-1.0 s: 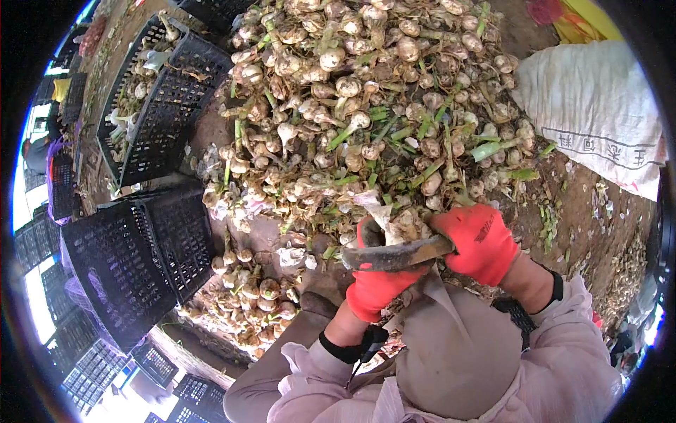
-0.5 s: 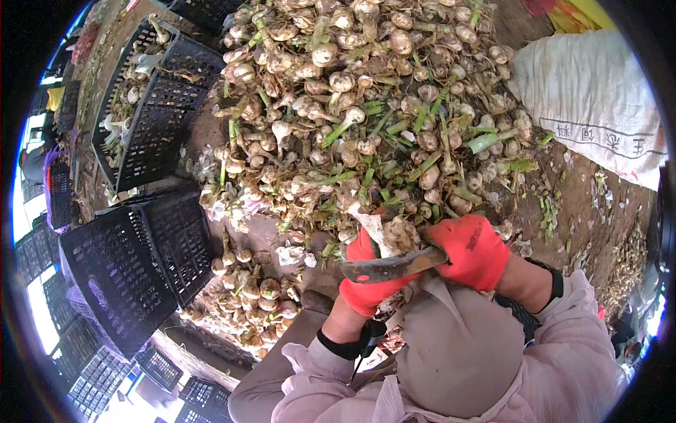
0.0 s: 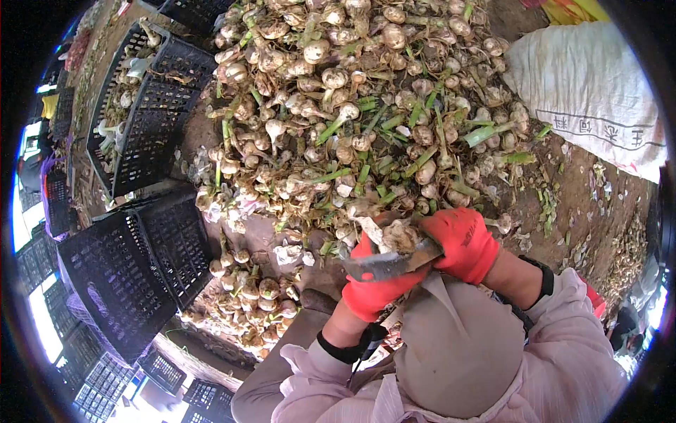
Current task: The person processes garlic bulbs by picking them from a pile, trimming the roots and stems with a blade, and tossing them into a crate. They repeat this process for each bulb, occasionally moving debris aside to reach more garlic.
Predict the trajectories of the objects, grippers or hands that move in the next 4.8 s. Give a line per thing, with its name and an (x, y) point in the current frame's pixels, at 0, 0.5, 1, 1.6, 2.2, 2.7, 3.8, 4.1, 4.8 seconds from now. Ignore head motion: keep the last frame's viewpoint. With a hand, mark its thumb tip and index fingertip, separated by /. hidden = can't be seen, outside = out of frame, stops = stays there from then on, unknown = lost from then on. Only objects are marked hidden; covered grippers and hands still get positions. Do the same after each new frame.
curved metal knife: (392, 262) (388, 252) (389, 234) (400, 227) (498, 119) (424, 184) (496, 165) (473, 157) (432, 243)
garlic bulb with loose skin: (399, 239) (405, 245) (401, 251) (397, 254) (376, 234) (399, 238) hidden hidden hidden
round brownish garlic bulb: hidden hidden hidden hidden hidden hidden (459, 197) (439, 193) (398, 206)
left hand: (421, 261)/(409, 226) (433, 260)/(414, 221) (431, 263)/(408, 222) (421, 260)/(394, 221) (408, 253)/(373, 201) (425, 269)/(390, 201) (364, 257)/(357, 228) (436, 220)/(422, 196) (403, 235)/(391, 182)
right hand: (428, 257)/(422, 224) (426, 248)/(418, 217) (428, 246)/(416, 223) (424, 240)/(418, 210) (479, 160)/(459, 148) (421, 238)/(407, 212) (488, 195)/(492, 186) (456, 188)/(457, 179) (456, 256)/(442, 230)

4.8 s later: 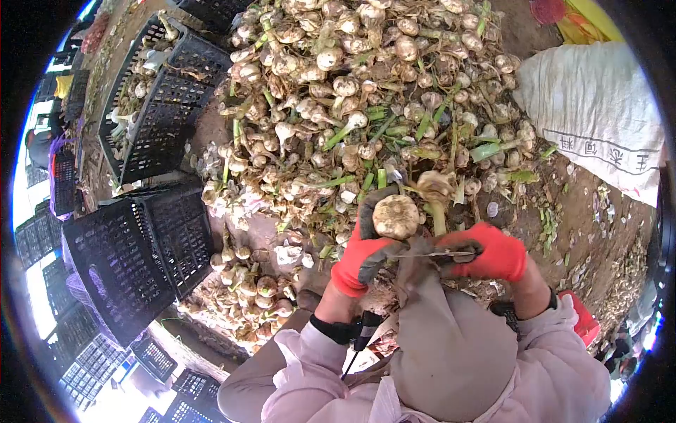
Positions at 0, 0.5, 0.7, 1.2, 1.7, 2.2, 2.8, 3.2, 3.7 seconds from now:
curved metal knife: (427, 255) (389, 251) (402, 250) (478, 180) (416, 231) (374, 192) (486, 159) (458, 147) (453, 155)
round brownish garlic bulb: (396, 217) (397, 229) (403, 235) (413, 250) hidden hidden hidden hidden hidden
garlic bulb with long stem: (434, 187) (406, 172) (406, 172) (406, 172) (406, 172) (410, 171) (416, 170) (419, 170) (424, 172)
left hand: (399, 246)/(392, 194) (418, 257)/(394, 213) (425, 260)/(400, 218) (419, 271)/(417, 223) (414, 284)/(423, 271) (358, 273)/(349, 241) (431, 174)/(437, 160) (414, 197)/(408, 167) (410, 183)/(400, 176)
right hand: (448, 269)/(437, 243) (437, 249)/(434, 225) (439, 244)/(433, 220) (468, 195)/(469, 176) (458, 221)/(453, 206) (409, 190)/(394, 176) (481, 185)/(491, 170) (451, 181)/(455, 168) (446, 186)/(453, 172)

